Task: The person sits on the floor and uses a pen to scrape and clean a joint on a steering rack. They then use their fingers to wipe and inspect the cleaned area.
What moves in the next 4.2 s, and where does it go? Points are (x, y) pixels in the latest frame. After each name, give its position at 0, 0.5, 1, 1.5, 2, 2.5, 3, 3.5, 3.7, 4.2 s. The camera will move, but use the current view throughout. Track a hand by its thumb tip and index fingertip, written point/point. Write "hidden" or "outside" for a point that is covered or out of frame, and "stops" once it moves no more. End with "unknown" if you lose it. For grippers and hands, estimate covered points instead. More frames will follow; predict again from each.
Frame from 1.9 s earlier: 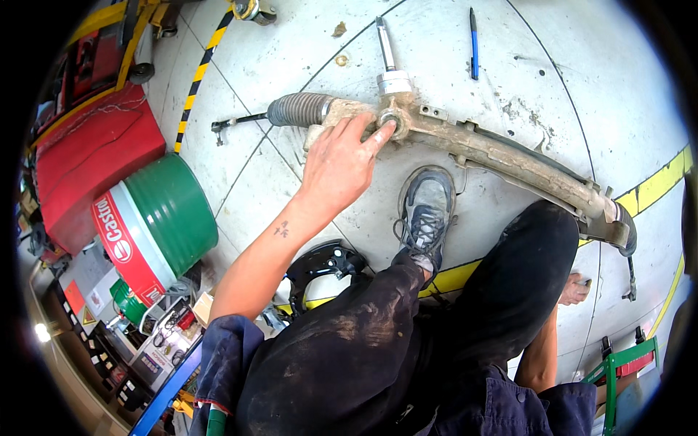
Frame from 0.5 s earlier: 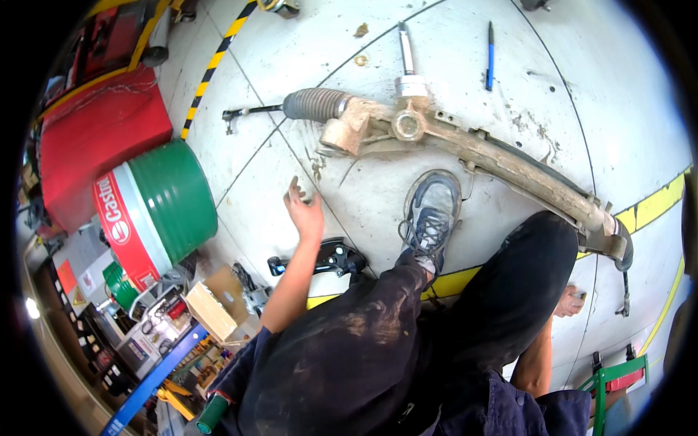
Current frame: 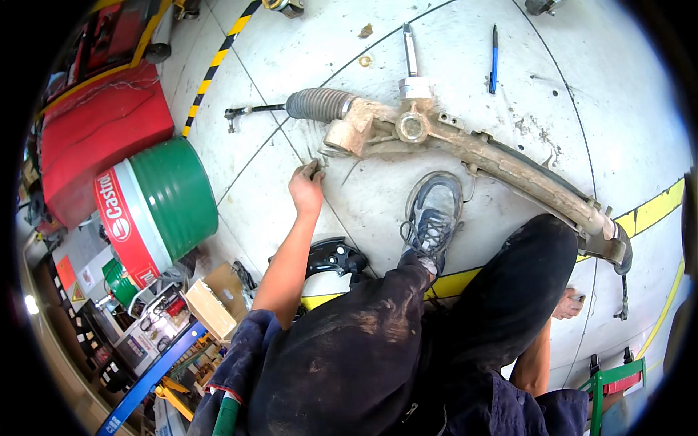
small round metal plug: (314, 169) (316, 168) (380, 191) (398, 126) (405, 125) (410, 127) stops
left hand: (320, 173)/(314, 162) (321, 169)/(320, 170) (390, 183)/(387, 175) (407, 123)/(402, 114) (401, 120)/(402, 109) (385, 149)/(404, 115) (383, 161)/(396, 120) (392, 157)/(409, 111) (398, 155)/(421, 113) (427, 141)/(416, 107)

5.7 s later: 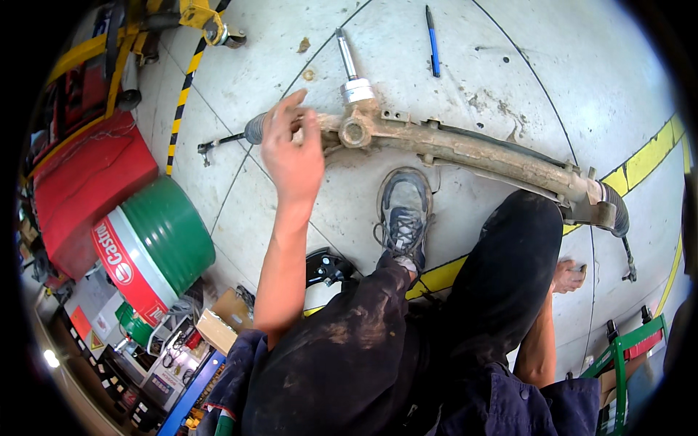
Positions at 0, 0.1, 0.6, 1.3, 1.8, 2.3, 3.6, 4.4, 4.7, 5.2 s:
left hand: (316, 110)/(307, 96) (340, 101)/(330, 80) (334, 152)/(337, 136) (340, 153)/(353, 119) (346, 152)/(352, 121) (347, 148)/(348, 126) (349, 154)/(360, 119) (337, 159)/(350, 126) (341, 149)/(349, 122) (344, 151)/(352, 127)

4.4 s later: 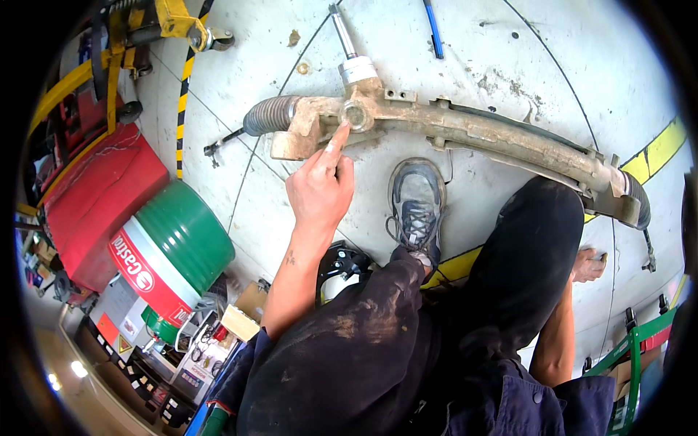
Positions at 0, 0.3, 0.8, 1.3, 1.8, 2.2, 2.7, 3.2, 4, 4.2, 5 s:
left hand: (340, 156)/(348, 120) (342, 145)/(348, 115) (346, 147)/(351, 121) (340, 145)/(345, 124) (344, 142)/(347, 118) (347, 144)/(350, 118) (352, 149)/(358, 121) (349, 149)/(353, 122) (342, 145)/(344, 118) stops

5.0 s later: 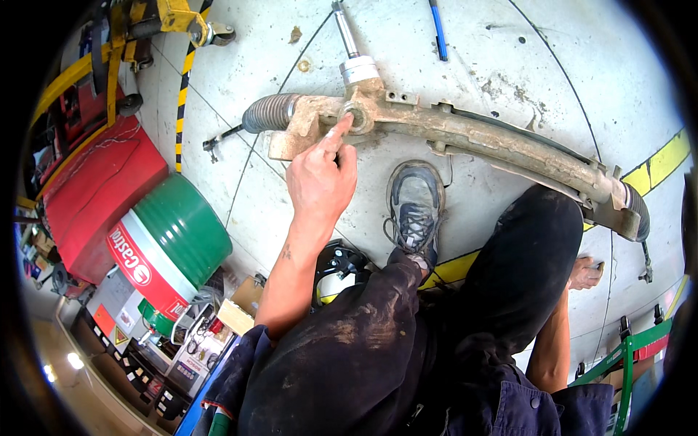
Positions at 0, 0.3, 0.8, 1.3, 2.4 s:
left hand: (344, 147)/(349, 118) (344, 147)/(350, 119) (348, 148)/(357, 120) (343, 149)/(351, 120) (407, 226)/(403, 215)
right hand: (593, 257)/(600, 265) (593, 257)/(601, 264) (593, 259)/(601, 265) (593, 258)/(602, 265) (597, 248)/(605, 251)

